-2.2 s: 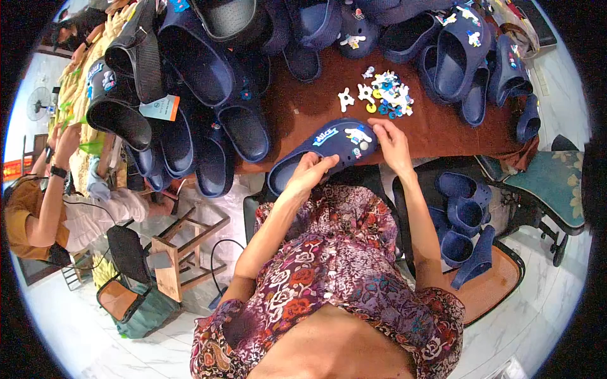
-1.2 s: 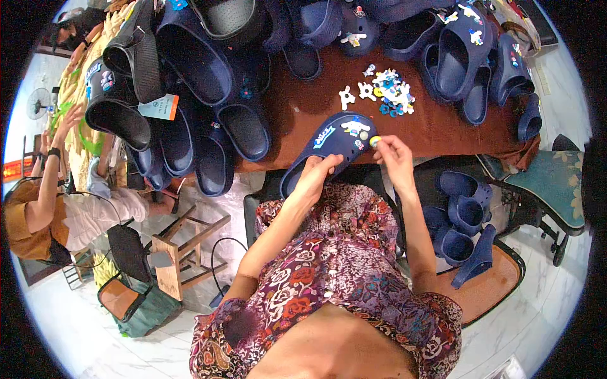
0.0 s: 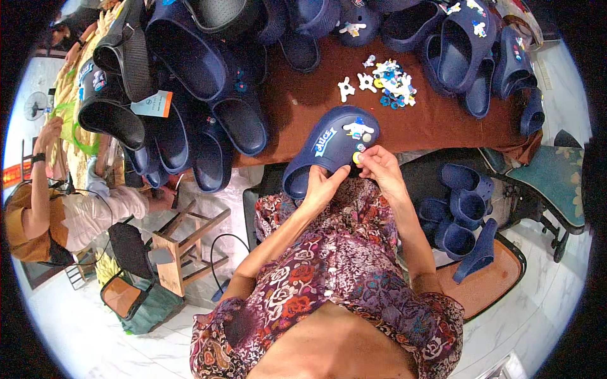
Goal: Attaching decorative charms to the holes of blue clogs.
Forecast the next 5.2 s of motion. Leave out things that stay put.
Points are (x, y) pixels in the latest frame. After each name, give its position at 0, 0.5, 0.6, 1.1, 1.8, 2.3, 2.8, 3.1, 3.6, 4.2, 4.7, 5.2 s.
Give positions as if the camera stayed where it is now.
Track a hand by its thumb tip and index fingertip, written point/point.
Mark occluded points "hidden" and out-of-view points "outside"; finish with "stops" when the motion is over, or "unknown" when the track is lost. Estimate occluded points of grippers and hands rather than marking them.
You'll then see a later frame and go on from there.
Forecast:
yellow round charm: (358, 157) (359, 159) (358, 158) (356, 155) (357, 157) (356, 155) (355, 156) (355, 157) (350, 150) stops
left hand: (348, 166)/(347, 158) (350, 168)/(348, 159) (350, 167)/(348, 157) (351, 162)/(349, 155) (352, 165)/(349, 152) (349, 162)/(348, 149) (349, 164)/(346, 148) (349, 165)/(345, 152) (341, 164)/(338, 148) (342, 165)/(339, 152) stops
right hand: (360, 156)/(362, 156) (361, 157)/(364, 158) (360, 157)/(363, 157) (358, 157)/(362, 155) (359, 159)/(361, 161) (355, 156)/(366, 141) (352, 157)/(366, 134) (352, 160)/(363, 136) (395, 123)/(396, 110) (397, 118)/(396, 115) (350, 158)/(347, 153) (345, 154)/(353, 147)

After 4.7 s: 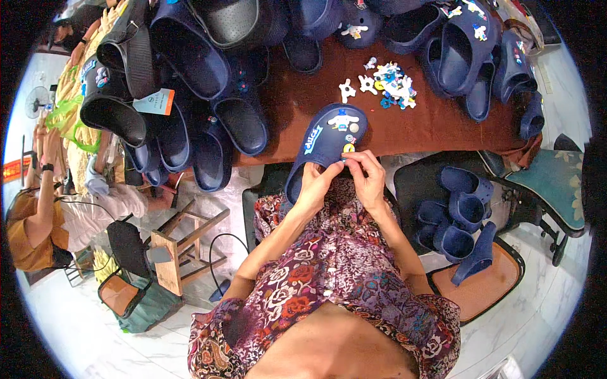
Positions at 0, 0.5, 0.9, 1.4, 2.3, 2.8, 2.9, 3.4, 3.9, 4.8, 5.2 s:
navy clog with Alice logo and charms: (326, 148) (325, 146) (327, 145) (326, 151) (334, 143) (373, 128) (392, 125) (394, 96) (507, 85) outside outside
yellow round charm: (349, 149) (349, 149) (349, 150) (347, 153) (357, 156) (399, 159) (407, 143) (418, 94) hidden hidden hidden
left hand: (343, 165)/(339, 152) (344, 160)/(342, 152) (342, 160)/(341, 153) (339, 158)/(336, 150) (348, 162)/(342, 149) (392, 163)/(389, 145) (396, 146)/(394, 134) (412, 114)/(404, 99) (349, 130)/(355, 118) (331, 131)/(333, 120) (324, 127)/(329, 117)
right hand: (349, 160)/(346, 154) (344, 155)/(352, 148) (347, 154)/(352, 153) (362, 151)/(362, 154) (390, 148)/(387, 137) (398, 166)/(410, 133) (368, 180)/(389, 142) (357, 173)/(379, 148) (484, 130)/(488, 123) outside (416, 74)/(411, 69)

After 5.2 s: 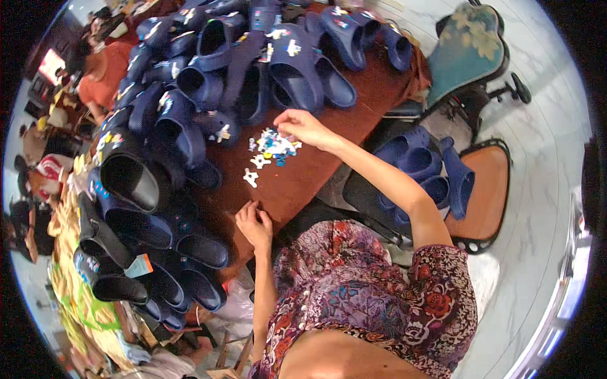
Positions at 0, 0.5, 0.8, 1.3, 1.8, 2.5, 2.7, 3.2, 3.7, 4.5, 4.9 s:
plain navy clog: (457, 178) (457, 178) (454, 167) (457, 166) (364, 150) (250, 220) (247, 216) (255, 227) (247, 228) (259, 221) (254, 230)
white bunny charm: (250, 177) (250, 177) (250, 177) (250, 177) (250, 177) (250, 177) (250, 177) (250, 177) (250, 177) (257, 174) (270, 181)
left hand: (260, 211)/(257, 203) (258, 211)/(255, 202) (261, 210)/(259, 202) (263, 214)/(259, 205) (264, 211)/(259, 203) (267, 231)/(239, 222) (266, 227)/(237, 217) (263, 232)/(238, 220) (281, 238)/(276, 227) (273, 214)/(276, 211) (263, 222)/(271, 227)
right hand: (278, 127)/(275, 125) (426, 145)/(428, 139) (461, 166)/(478, 175) (462, 166)/(466, 170) (383, 164)/(389, 160) (275, 243)/(272, 235) (280, 240)/(274, 235) (292, 192)/(288, 189) (285, 191)/(279, 187) (267, 178)/(259, 172) (278, 184)/(269, 177)

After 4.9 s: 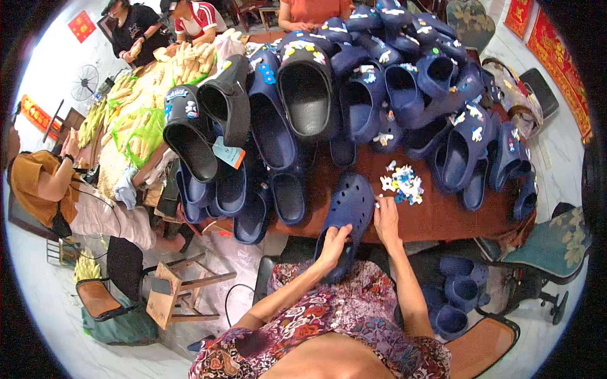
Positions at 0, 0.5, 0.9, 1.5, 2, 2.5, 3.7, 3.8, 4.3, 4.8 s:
white bunny charm: (378, 201) (380, 203) (381, 200) (368, 198) (362, 201) (361, 193) (363, 187) (363, 186) (359, 188) (358, 185)
left hand: (350, 223)/(349, 232) (342, 223)/(339, 230) (352, 242)/(348, 236) (350, 221)/(349, 203) (357, 216)/(357, 198) (354, 214)/(351, 193) (360, 183)/(345, 168) (360, 183)/(346, 169) (356, 183)/(343, 169) (346, 241)/(345, 236)
right hand: (378, 207)/(378, 197) (380, 211)/(382, 201) (378, 206)/(384, 197) (368, 209)/(370, 204) (365, 208)/(365, 198) (362, 197)/(367, 192) (361, 196)/(369, 186) (362, 196)/(371, 186) (363, 187)/(367, 187) (362, 188)/(366, 185)

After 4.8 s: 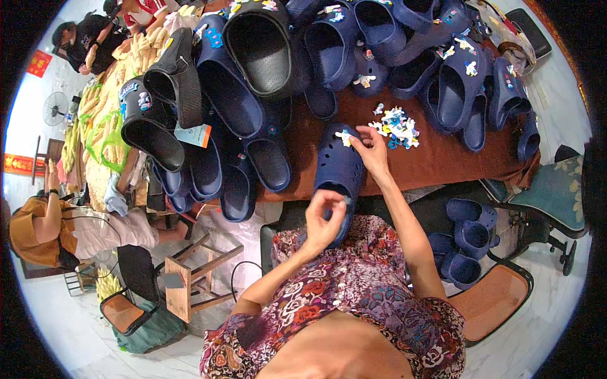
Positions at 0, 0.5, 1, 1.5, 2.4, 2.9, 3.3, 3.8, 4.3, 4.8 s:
plain navy clog: (339, 178) (336, 181) (330, 182) (316, 189) (328, 186) stops
white bunny charm: (344, 137) (344, 138) (349, 146) (354, 163) (351, 154) (351, 153) (349, 153) (351, 153) stops
blue flower charm: hidden hidden hidden hidden (393, 145) (393, 145) (393, 145) (391, 150) (360, 169) (358, 167)
left hand: (341, 201)/(339, 196) (331, 162)/(339, 153) (322, 181)/(332, 162) (324, 201)/(333, 185) (322, 185)/(331, 170) (328, 187)/(335, 170) (326, 185)/(333, 173) (325, 182)/(333, 173) (322, 175)/(335, 169) (325, 181)/(337, 167)
right hand: (351, 139)/(355, 135) (351, 139)/(350, 132) (351, 146)/(354, 129) (354, 164)/(356, 139) (358, 165)/(362, 148) (353, 162)/(357, 146) (374, 156)/(375, 144) (391, 153)/(395, 147) (368, 167)/(367, 164) (361, 167)/(365, 162)

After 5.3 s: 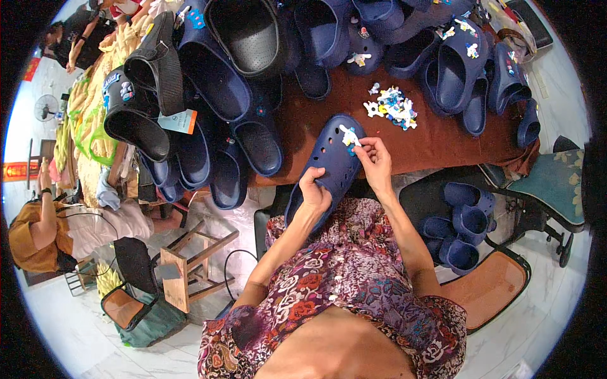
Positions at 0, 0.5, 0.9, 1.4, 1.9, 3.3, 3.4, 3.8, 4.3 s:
right hand: (354, 149)/(360, 143) (353, 151)/(366, 133) (357, 146)/(365, 132) (358, 142)/(365, 133) (363, 142)/(367, 133) (387, 133)/(391, 125) (387, 134)/(390, 125) (384, 138)/(385, 131) (363, 149)/(362, 144)

